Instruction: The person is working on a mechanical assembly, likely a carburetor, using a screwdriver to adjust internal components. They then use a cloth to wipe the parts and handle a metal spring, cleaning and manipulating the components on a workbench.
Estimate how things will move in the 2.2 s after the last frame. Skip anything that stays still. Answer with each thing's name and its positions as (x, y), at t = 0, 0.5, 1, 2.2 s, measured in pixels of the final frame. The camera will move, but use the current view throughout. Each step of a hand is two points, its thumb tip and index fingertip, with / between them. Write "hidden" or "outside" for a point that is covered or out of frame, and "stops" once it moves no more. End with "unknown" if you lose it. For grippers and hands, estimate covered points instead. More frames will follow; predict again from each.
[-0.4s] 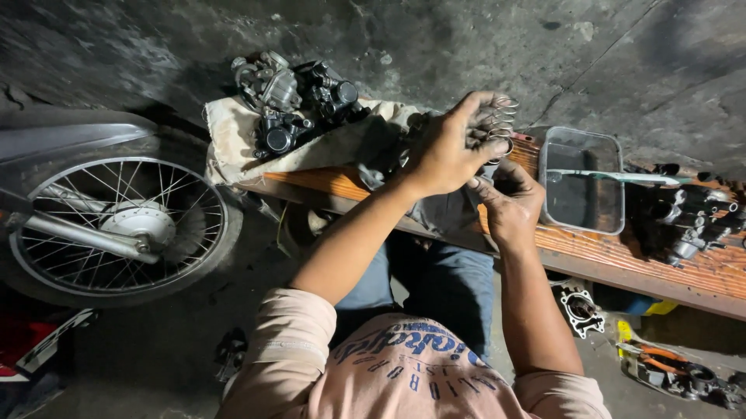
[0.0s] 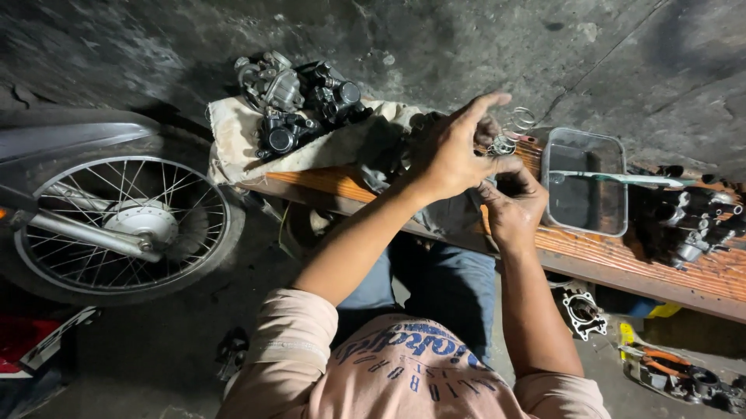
long metal coil spring: (508, 134) (504, 134) (493, 125) (492, 108)
left hand: (523, 167)/(508, 102) (520, 161)/(511, 93) (505, 133)/(503, 79) (488, 124)/(464, 89)
right hand: (468, 177)/(485, 170) (467, 179)/(488, 167) (477, 176)/(492, 169) (519, 137)/(527, 113)

